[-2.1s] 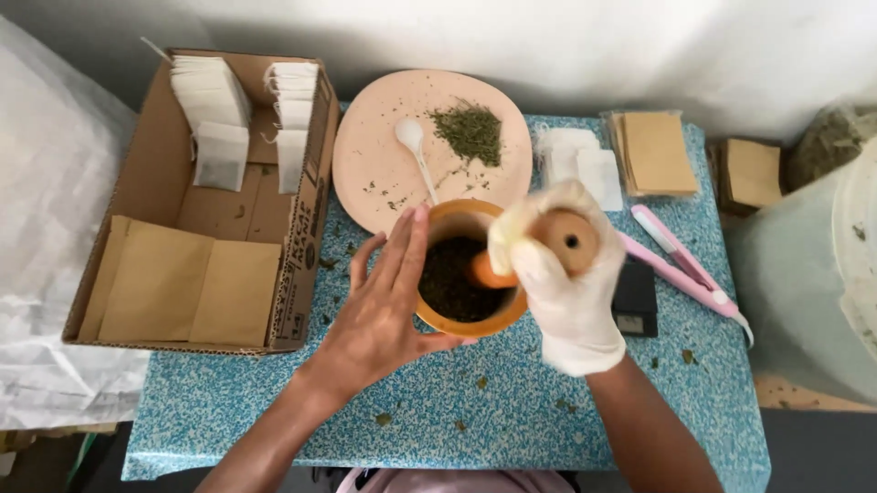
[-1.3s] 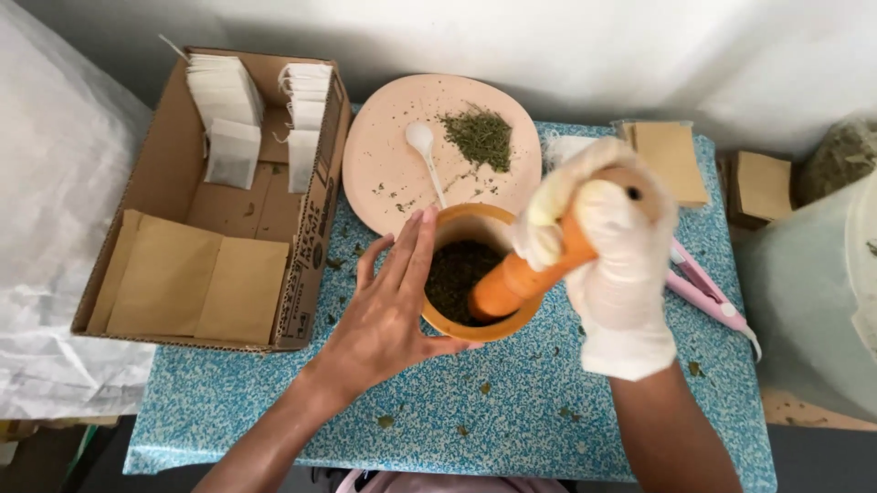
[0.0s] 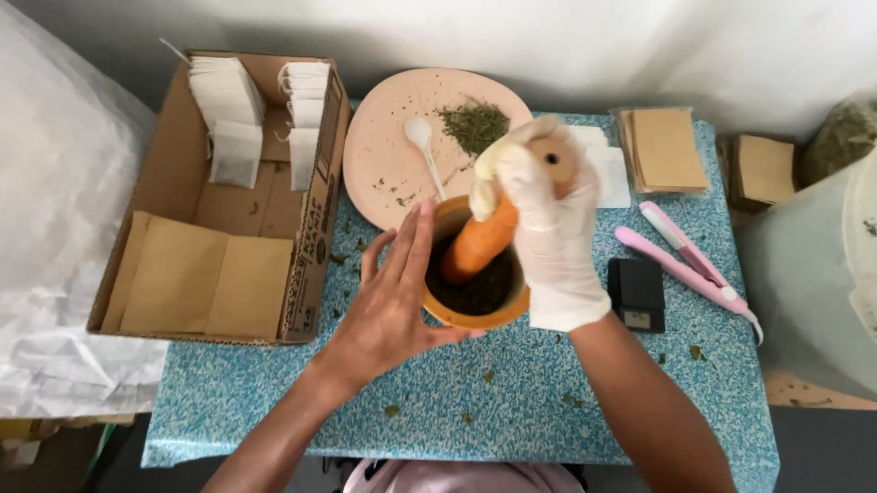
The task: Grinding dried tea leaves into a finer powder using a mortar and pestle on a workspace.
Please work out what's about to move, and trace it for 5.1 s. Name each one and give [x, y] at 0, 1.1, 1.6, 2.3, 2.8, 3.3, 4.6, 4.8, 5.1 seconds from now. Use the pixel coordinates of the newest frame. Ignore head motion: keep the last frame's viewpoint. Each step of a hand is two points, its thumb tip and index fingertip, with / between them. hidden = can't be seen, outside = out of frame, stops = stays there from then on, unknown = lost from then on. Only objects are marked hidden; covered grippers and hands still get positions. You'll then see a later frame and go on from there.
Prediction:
orange wooden pestle: [500, 216] [526, 243] [511, 251] [504, 260] [513, 261] [513, 236] [497, 218] [500, 233] [464, 243]
left hand: [481, 345]/[426, 211] [476, 348]/[428, 212] [478, 347]/[426, 214] [522, 320]/[426, 253] [480, 356]/[478, 190] [475, 353]/[474, 195] [478, 348]/[467, 193] [476, 347]/[464, 195] [480, 350]/[483, 232]
right hand: [504, 153]/[505, 153] [492, 231]/[503, 199] [493, 211]/[502, 209] [496, 209]/[490, 224] [462, 250]/[475, 262] [496, 201]/[489, 205] [533, 119]/[508, 152] [501, 157]/[492, 198] [420, 264]/[440, 274]

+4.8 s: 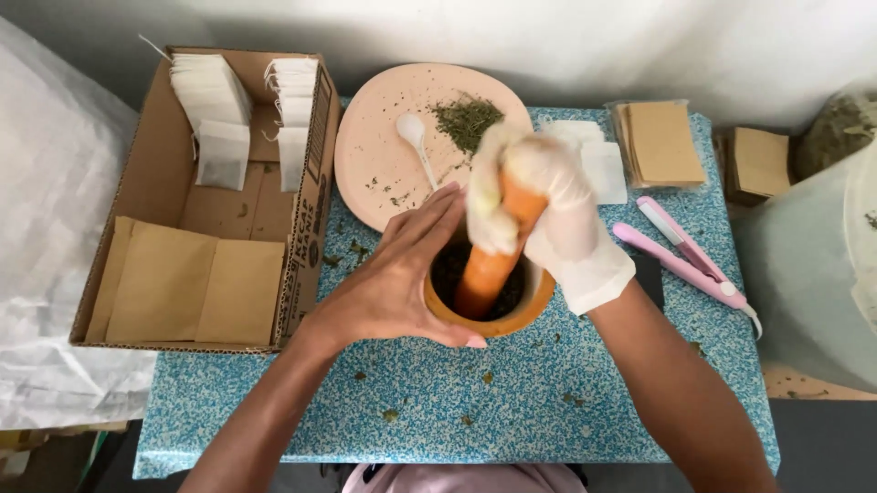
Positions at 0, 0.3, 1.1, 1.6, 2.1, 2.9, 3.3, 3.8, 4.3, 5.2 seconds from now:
orange wooden pestle: [502, 236] [464, 248] [541, 233] [529, 252] [542, 214] [533, 204] [549, 222] [507, 227] [516, 200] [522, 218]
left hand: [477, 350]/[462, 194] [481, 354]/[482, 232] [485, 347]/[465, 190] [487, 346]/[464, 187] [487, 343]/[465, 185] [485, 342]/[467, 187] [485, 344]/[465, 190] stops
right hand: [502, 157]/[493, 199] [420, 271]/[440, 280] [541, 178]/[536, 185] [546, 187]/[517, 229] [571, 144]/[534, 167] [584, 124]/[547, 149] [541, 160]/[529, 189] [517, 126]/[498, 173] [517, 117]/[502, 156] [519, 161]/[504, 182]

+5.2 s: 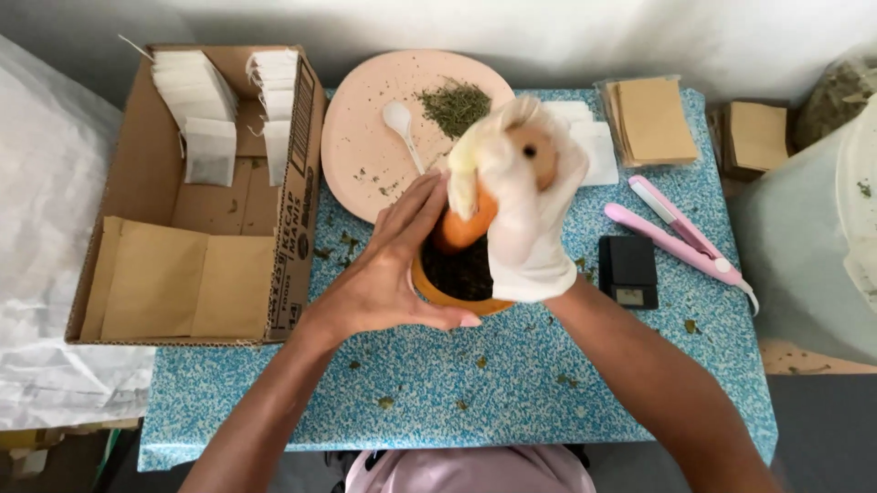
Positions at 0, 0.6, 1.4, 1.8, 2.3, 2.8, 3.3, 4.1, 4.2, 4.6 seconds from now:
orange wooden pestle: [491, 193] [523, 223] [520, 233] [491, 197] [505, 192] [484, 213] [466, 198] [488, 203] [488, 215] [515, 213]
left hand: [471, 326]/[447, 178] [482, 327]/[438, 182] [470, 323]/[451, 172] [481, 328]/[430, 172] [479, 327]/[430, 174] stops
right hand: [481, 134]/[472, 159] [512, 185]/[506, 189] [499, 196]/[508, 200] [522, 111]/[490, 146] [503, 127]/[487, 184] [481, 137]/[476, 188] [477, 104]/[459, 141] [521, 121]/[489, 149] [497, 131]/[474, 174] [500, 166]/[503, 176]

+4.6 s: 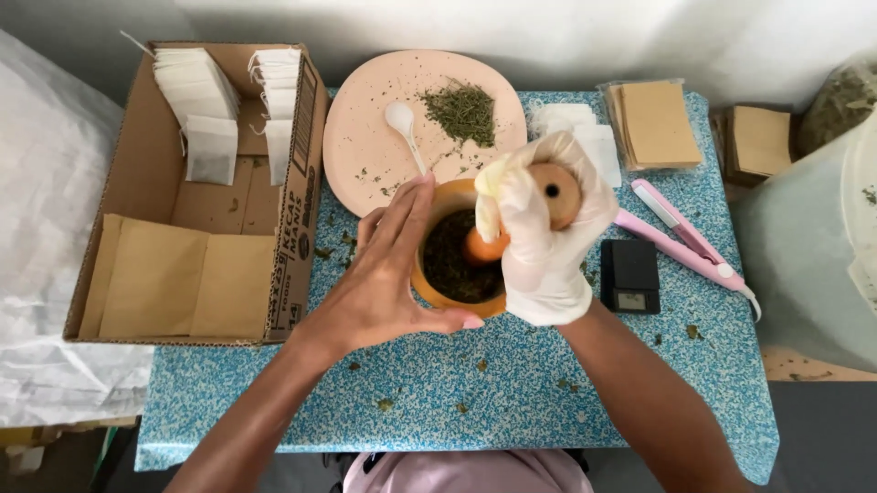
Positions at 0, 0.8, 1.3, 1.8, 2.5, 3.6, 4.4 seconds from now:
orange wooden pestle: [517, 218] [502, 218] [490, 219] [507, 194] [487, 215] [487, 229] [498, 222]
right hand: [503, 170]/[505, 180] [474, 185]/[477, 190] [512, 133]/[474, 178] [535, 124]/[517, 139] [503, 116]/[473, 179] [485, 162]/[490, 171] [479, 163]/[479, 215]

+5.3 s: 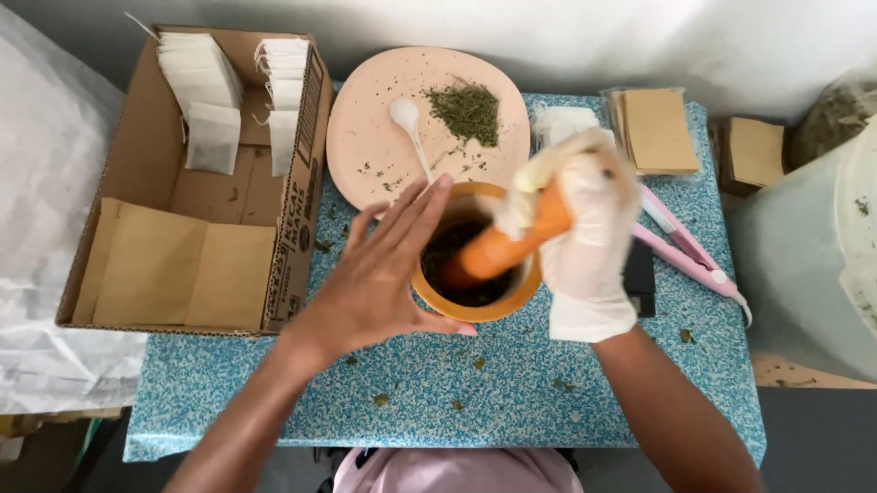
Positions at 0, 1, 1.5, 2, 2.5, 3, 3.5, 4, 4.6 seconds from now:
orange wooden pestle: [528, 229] [498, 229] [505, 235] [511, 230] [515, 227] [566, 215] [560, 222] [569, 221] [527, 225]
left hand: [473, 344]/[447, 182] [466, 338]/[461, 186] [461, 337]/[463, 185] [475, 338]/[462, 195] [482, 345]/[448, 197] [493, 346]/[449, 202] [483, 348]/[448, 188] [494, 345]/[442, 185] [491, 350]/[447, 183]
right hand: [561, 158]/[535, 177] [468, 185]/[469, 203] [485, 187]/[485, 202] [512, 176]/[502, 193] [510, 164]/[499, 192] [601, 157]/[546, 174] [612, 164]/[575, 165] [594, 162]/[563, 191] [502, 178]/[500, 209]

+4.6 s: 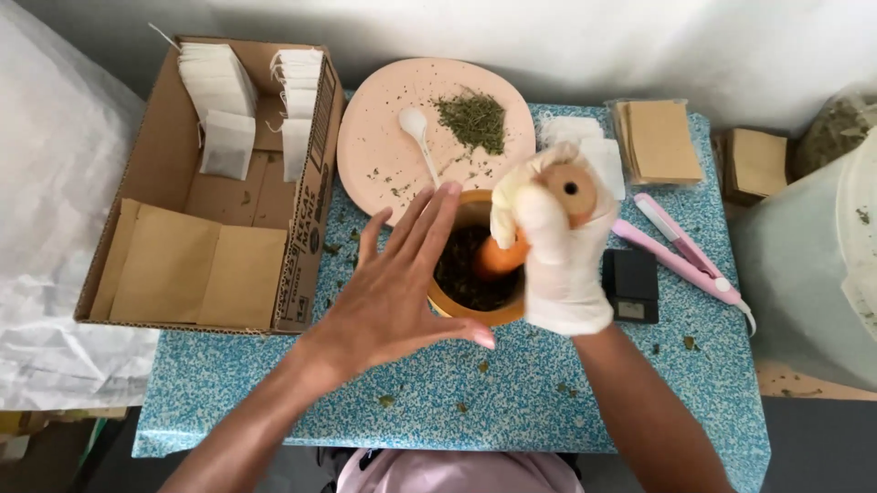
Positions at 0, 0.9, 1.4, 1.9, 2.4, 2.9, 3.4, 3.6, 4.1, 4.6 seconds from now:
orange wooden pestle: [532, 227] [546, 217] [554, 210] [530, 204] [528, 212] [538, 207] [580, 241] [553, 220] [524, 238] [542, 196]
left hand: [495, 350]/[454, 187] [499, 350]/[459, 191] [496, 345]/[450, 187] [500, 343]/[460, 186] [489, 333]/[457, 183] [499, 332]/[466, 183] [487, 341]/[474, 188] stops
right hand: [509, 182]/[506, 211] [534, 166]/[534, 163] [543, 160]/[543, 158] [517, 150]/[522, 154] [530, 171]/[513, 176] [559, 162]/[533, 164] [586, 208]/[578, 199] [571, 168]/[561, 171] [535, 196]/[529, 194] [558, 135]/[550, 140]

